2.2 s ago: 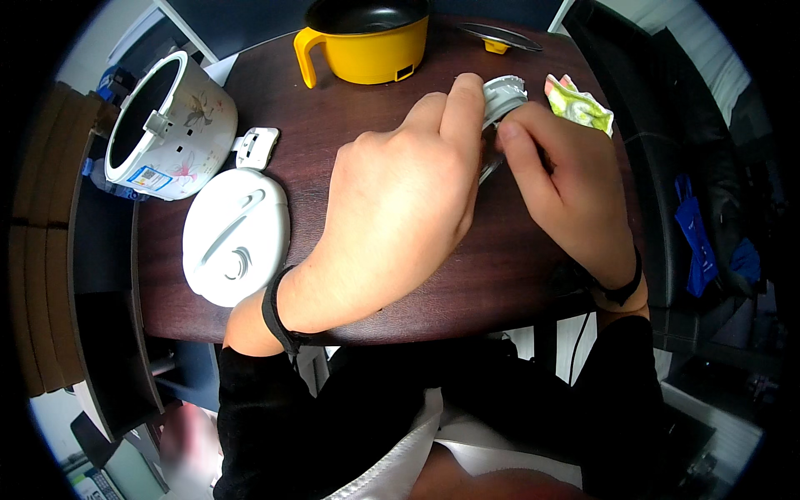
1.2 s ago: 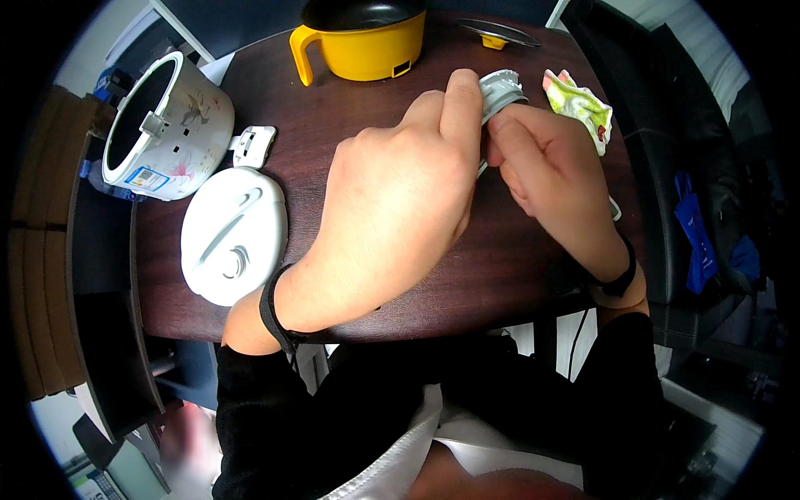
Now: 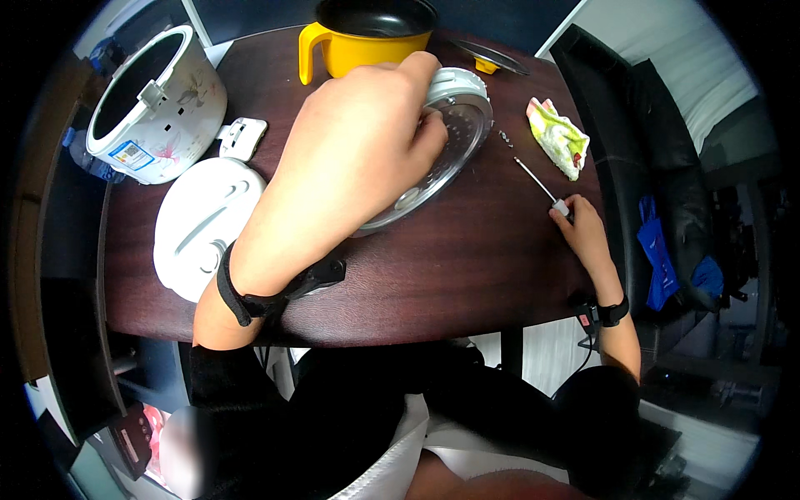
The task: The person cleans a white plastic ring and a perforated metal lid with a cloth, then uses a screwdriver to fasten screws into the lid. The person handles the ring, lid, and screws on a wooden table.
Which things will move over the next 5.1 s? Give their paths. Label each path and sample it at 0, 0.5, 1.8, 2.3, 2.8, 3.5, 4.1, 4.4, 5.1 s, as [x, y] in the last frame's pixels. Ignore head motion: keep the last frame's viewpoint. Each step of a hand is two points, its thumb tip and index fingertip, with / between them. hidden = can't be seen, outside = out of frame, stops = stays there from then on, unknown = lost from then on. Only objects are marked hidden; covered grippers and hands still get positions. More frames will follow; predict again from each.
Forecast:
perforated metal lid with white plastic ring: [442, 156] [446, 151] [460, 136] [465, 129] [462, 138] [470, 134] [462, 141] [422, 135] [411, 100]
gray-handled screwdriver: [558, 204] [559, 195] [561, 181] [507, 234] [556, 199] [549, 187] [541, 177] [550, 168] [559, 137]
left hand: [436, 113]/[430, 69] [440, 110]/[430, 76] [446, 117]/[435, 89] [448, 119]/[438, 87] [448, 119]/[440, 84] [452, 125]/[444, 91] [453, 117]/[444, 82] [442, 93]/[444, 55] [425, 66]/[418, 28]
right hand: [555, 211]/[567, 204] [557, 215]/[563, 201] [560, 205]/[577, 185] [515, 249]/[500, 270] [558, 216]/[564, 203] [568, 211]/[555, 175] [554, 208]/[546, 167] [531, 189]/[529, 149] [511, 152]/[513, 121]

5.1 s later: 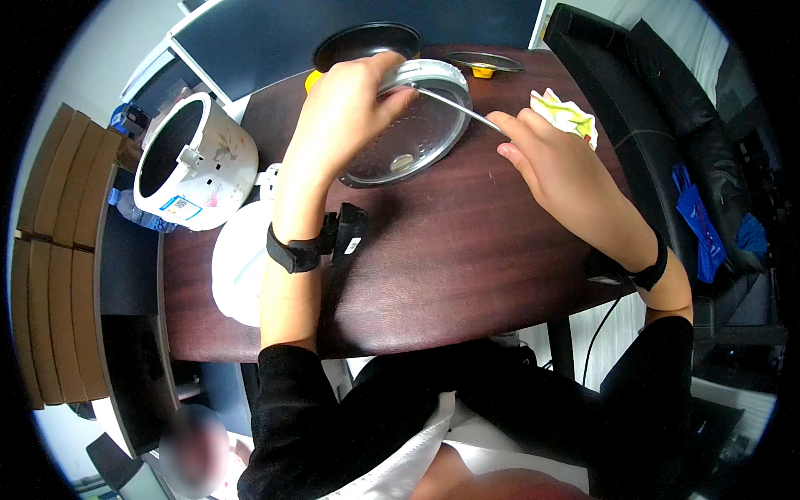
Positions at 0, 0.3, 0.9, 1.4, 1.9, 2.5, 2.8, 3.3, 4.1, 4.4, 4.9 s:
perforated metal lid with white plastic ring: [408, 125] [401, 120] [399, 120] [397, 122] [394, 121] [397, 123] [395, 119] [397, 123] [397, 122] [399, 121] [393, 116]
gray-handled screwdriver: [498, 129] [485, 114] [459, 159] [482, 121] [462, 148] [481, 126] [465, 144] [473, 106] [480, 140] [503, 140] [511, 96]
left hand: [410, 92]/[396, 61] [403, 86]/[388, 56] [402, 81]/[388, 54] [404, 82]/[391, 50] [397, 77]/[385, 51] [392, 74]/[382, 59] [394, 74]/[383, 56] [392, 74]/[383, 58] [399, 73]/[383, 50] stops
right hand: [503, 150]/[498, 122] [495, 138]/[489, 111] [460, 153]/[431, 145] [483, 142]/[478, 112] [464, 132]/[431, 139] [474, 134]/[463, 112] [470, 125]/[436, 137] [479, 127]/[473, 104] [478, 135]/[458, 132] [504, 161]/[485, 132] [515, 114]/[505, 76]

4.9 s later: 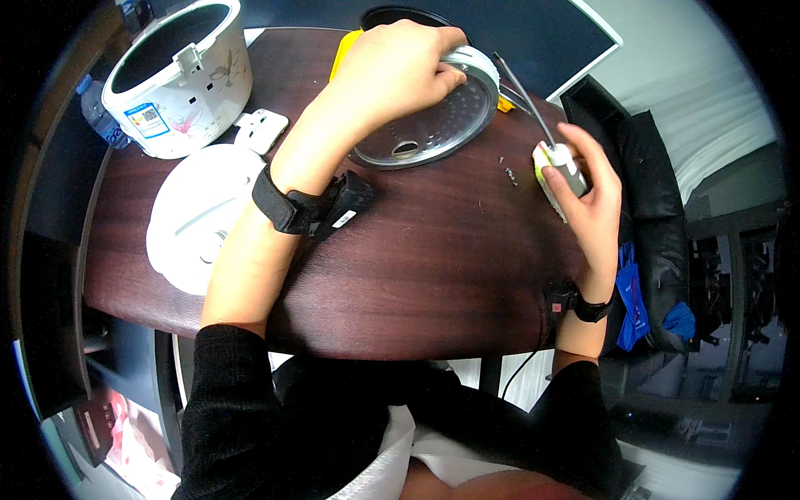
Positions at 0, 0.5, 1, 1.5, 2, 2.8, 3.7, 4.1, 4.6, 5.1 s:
perforated metal lid with white plastic ring: [429, 112] [425, 108] [428, 110] [431, 114] [430, 118] [441, 121] stops
gray-handled screwdriver: [554, 147] [541, 141] [539, 146] [534, 152] [526, 161] [509, 175] [509, 172] [509, 172] [521, 169] [504, 180]
right hand: [548, 164]/[558, 128] [538, 162]/[544, 144] [538, 166]/[547, 145] [531, 170]/[538, 152] [522, 172]/[513, 170] [529, 177]/[485, 180] [520, 169]/[495, 197] [515, 173]/[497, 196] [521, 173]/[515, 196] [515, 174]/[489, 202]

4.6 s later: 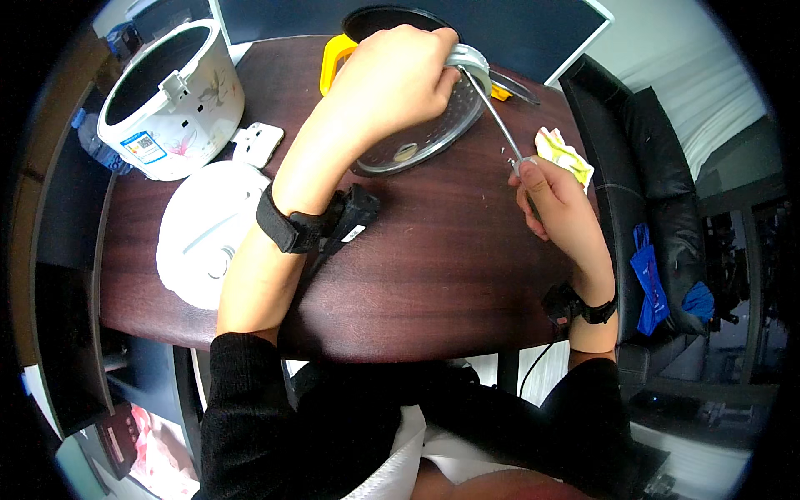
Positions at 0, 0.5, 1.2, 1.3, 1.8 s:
gray-handled screwdriver: [520, 159] [502, 171] [532, 150] [522, 157] [498, 171]
right hand: [520, 163]/[517, 187] [513, 165]/[490, 196] [529, 158]/[524, 170] [525, 158]/[510, 175] [510, 166]/[479, 189]

